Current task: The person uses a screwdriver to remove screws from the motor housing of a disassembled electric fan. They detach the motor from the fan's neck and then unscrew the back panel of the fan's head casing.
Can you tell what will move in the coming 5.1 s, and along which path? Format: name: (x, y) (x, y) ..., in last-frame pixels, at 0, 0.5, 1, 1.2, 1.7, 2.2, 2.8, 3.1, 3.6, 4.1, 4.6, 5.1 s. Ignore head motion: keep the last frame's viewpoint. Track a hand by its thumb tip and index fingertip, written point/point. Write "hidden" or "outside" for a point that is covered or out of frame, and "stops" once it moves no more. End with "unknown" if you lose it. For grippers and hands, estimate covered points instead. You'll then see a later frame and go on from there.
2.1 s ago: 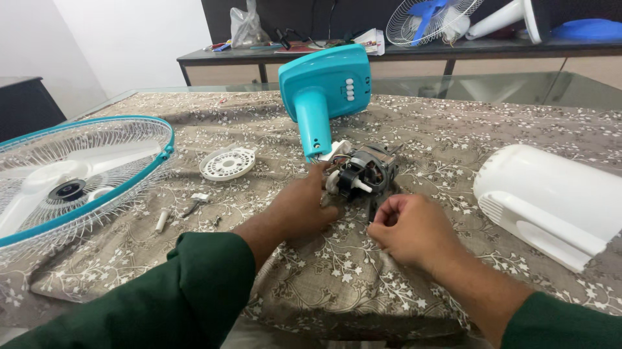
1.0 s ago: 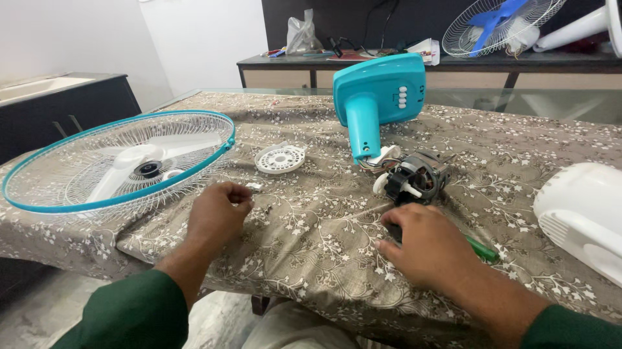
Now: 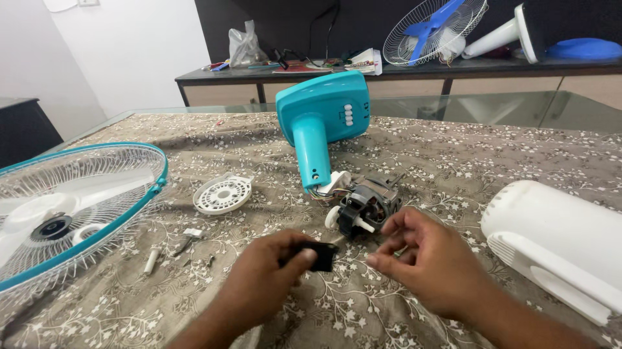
black gearbox cover: (317, 256) (184, 278) (186, 280) (176, 282) stops
white plastic gear shaft: (363, 225) (363, 225) (363, 225) (363, 225) (357, 216) (370, 232) (332, 264) (191, 265) (136, 290) (138, 287) (141, 283) (146, 278)
left hand: (311, 257)/(316, 250) (176, 273)/(170, 271) (196, 251)/(180, 245) (281, 244)/(270, 229) (350, 236)/(334, 201) (351, 238)/(333, 201) (313, 268)/(318, 256) (178, 278)/(177, 278) (129, 302)/(122, 301) (131, 307)/(122, 305) (183, 274)/(175, 266) (372, 236)/(327, 199)
right hand: (368, 258)/(388, 237) (384, 264)/(401, 251) (381, 262)/(398, 257) (370, 245)/(384, 236) (360, 218)/(359, 239) (375, 245)/(387, 256) (342, 270)/(343, 278) (314, 299)/(315, 280) (301, 302)/(313, 283) (299, 302)/(314, 285) (341, 280)/(347, 269) (377, 232)/(410, 179)

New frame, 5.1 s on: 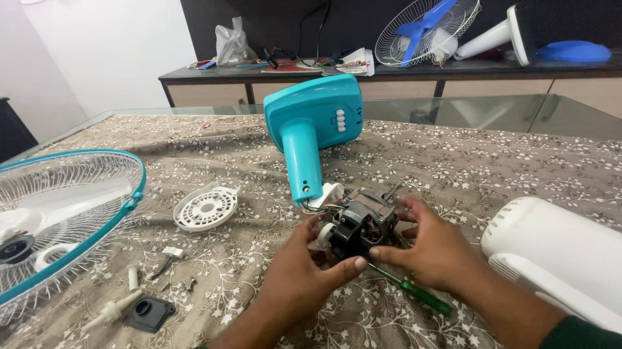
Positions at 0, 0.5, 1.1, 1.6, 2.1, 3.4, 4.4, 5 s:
fan motor: (365, 221) (355, 221) (285, 239) (279, 237) (278, 241) (280, 239) (285, 240) (284, 241)
left hand: (364, 261)/(317, 217) (331, 242)/(326, 219) (249, 239)/(255, 208) (224, 245)/(221, 229) (217, 221)/(229, 222) (252, 230)/(243, 240) (253, 224)/(258, 263) (254, 223)/(257, 262)
right hand: (370, 253)/(405, 195) (347, 251)/(386, 218) (281, 288)/(318, 235) (362, 289)/(368, 264) (385, 295)/(395, 277) (382, 290)/(397, 277) (399, 274)/(395, 239) (355, 121)/(383, 92)

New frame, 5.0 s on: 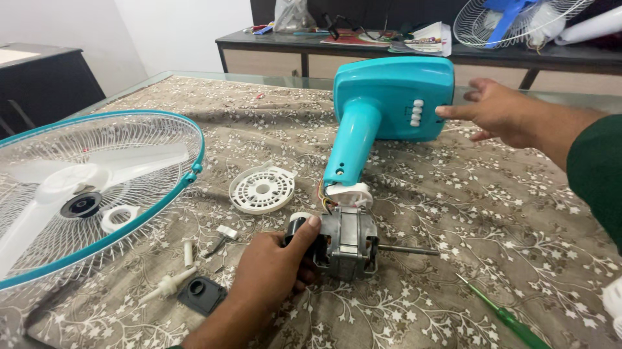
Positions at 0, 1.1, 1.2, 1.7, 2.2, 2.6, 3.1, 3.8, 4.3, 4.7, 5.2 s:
fan motor: (342, 243) (335, 244) (337, 246) (364, 199) (390, 149) (362, 208) (357, 234) (351, 236) (349, 234) (362, 218) (356, 196)
teal fan stand: (382, 107) (434, 107) (456, 103) (550, 112) (574, 134) (592, 146) (602, 158) (604, 175) (601, 205) outside outside
left hand: (314, 221)/(311, 262) (306, 216)/(315, 246) (305, 215)/(313, 239) (351, 147)/(333, 148) (401, 179)/(391, 114) (354, 231)/(367, 182) (348, 253)/(358, 221) (362, 229)/(314, 194) (363, 218)/(308, 198) (366, 225)/(326, 169) (343, 215)/(337, 132)
right hand: (437, 114)/(475, 81) (479, 111)/(510, 103) (496, 106)/(535, 90) (595, 130)/(617, 126) (568, 173)/(588, 169) (584, 150)/(612, 139) (568, 177)/outside (571, 211)/outside (562, 243)/(579, 235) (600, 248)/outside (590, 252)/outside

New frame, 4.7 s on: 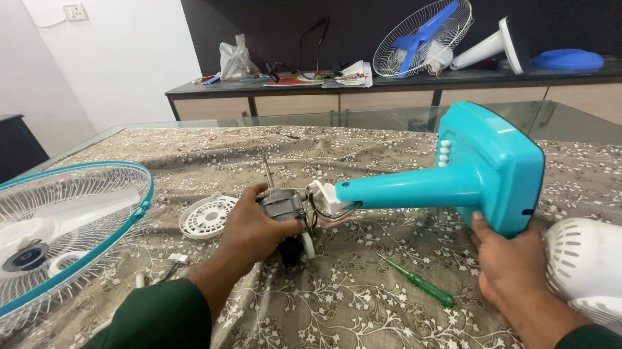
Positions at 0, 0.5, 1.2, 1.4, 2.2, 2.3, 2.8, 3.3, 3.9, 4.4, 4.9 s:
fan motor: (286, 218) (279, 201) (280, 207) (281, 210) (268, 206) stops
teal fan stand: (466, 177) (464, 177) (454, 174) (456, 176) (428, 156) stops
green screwdriver: (421, 283) (421, 283) (421, 283) (421, 283) (401, 277) (387, 288) (357, 221) (343, 162) (337, 162) stops
left hand: (299, 228)/(263, 188) (281, 223)/(267, 156) (285, 199)/(278, 183) (283, 205)/(263, 188) (284, 260)/(283, 259) (300, 272)/(299, 255) (346, 252)/(351, 249) (334, 152)/(349, 140) (333, 151)/(346, 138) (333, 151)/(351, 139) (352, 163)/(334, 141)
right hand: (477, 214)/(501, 204) (472, 219)/(509, 207) (467, 223)/(517, 218) (469, 218)/(521, 222) (407, 297)/(419, 284) (395, 310)/(399, 297) (366, 223)/(358, 210) (344, 159)/(336, 155) (339, 165)/(333, 159) (333, 174)/(332, 169) (339, 183)/(336, 178)

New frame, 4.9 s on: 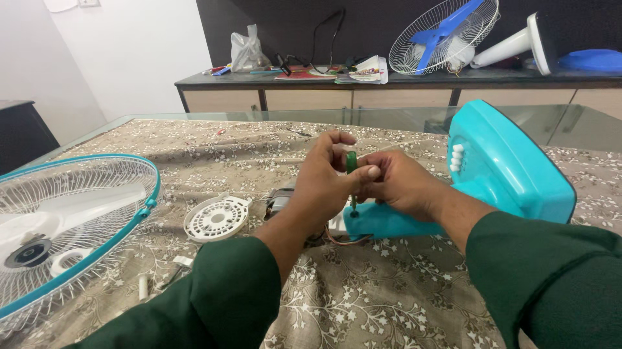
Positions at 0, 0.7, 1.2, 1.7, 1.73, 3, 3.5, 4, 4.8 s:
green screwdriver: (352, 174) (355, 178) (355, 179) (351, 184) (352, 184) (359, 177) (360, 166) (399, 152) (358, 195)
left hand: (372, 172)/(353, 146) (354, 153)/(371, 147) (358, 159)/(366, 145) (359, 161)/(372, 146) (359, 162)/(372, 147) (370, 252)/(380, 255) (342, 236)/(347, 224) (352, 230)/(372, 230) (342, 221)/(371, 227)
right hand: (355, 192)/(352, 186) (357, 189)/(344, 178) (354, 192)/(343, 187) (355, 196)/(348, 191) (355, 196)/(346, 189) (353, 192)/(350, 188) (354, 185)/(364, 124) (388, 163)/(400, 116) (350, 213)/(359, 194)

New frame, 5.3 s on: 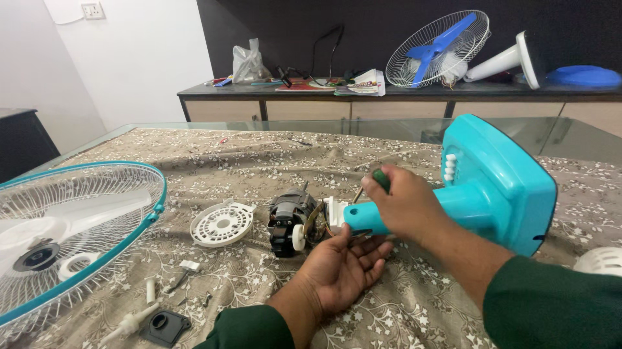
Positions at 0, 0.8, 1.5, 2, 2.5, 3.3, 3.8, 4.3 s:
green screwdriver: (376, 182) (320, 313) (324, 319) (334, 310) stops
long metal bolt: hidden (225, 272) (206, 273) stops
small metal nut: hidden hidden hidden hidden hidden hidden (297, 249) (311, 305)
left hand: (344, 225)/(373, 231) (231, 276)/(230, 276) (280, 267)/(255, 225) (305, 255)/(280, 207) (308, 256)/(285, 203) (303, 262)/(283, 206) (305, 260)/(293, 237) (316, 306)/(322, 310)
right hand: (365, 182)/(376, 186) (304, 318)/(312, 300) (302, 341)/(314, 276) (325, 195)/(329, 184) (310, 178)/(332, 197) (316, 162)/(333, 173) (297, 252)/(310, 258) (319, 298)/(315, 304)

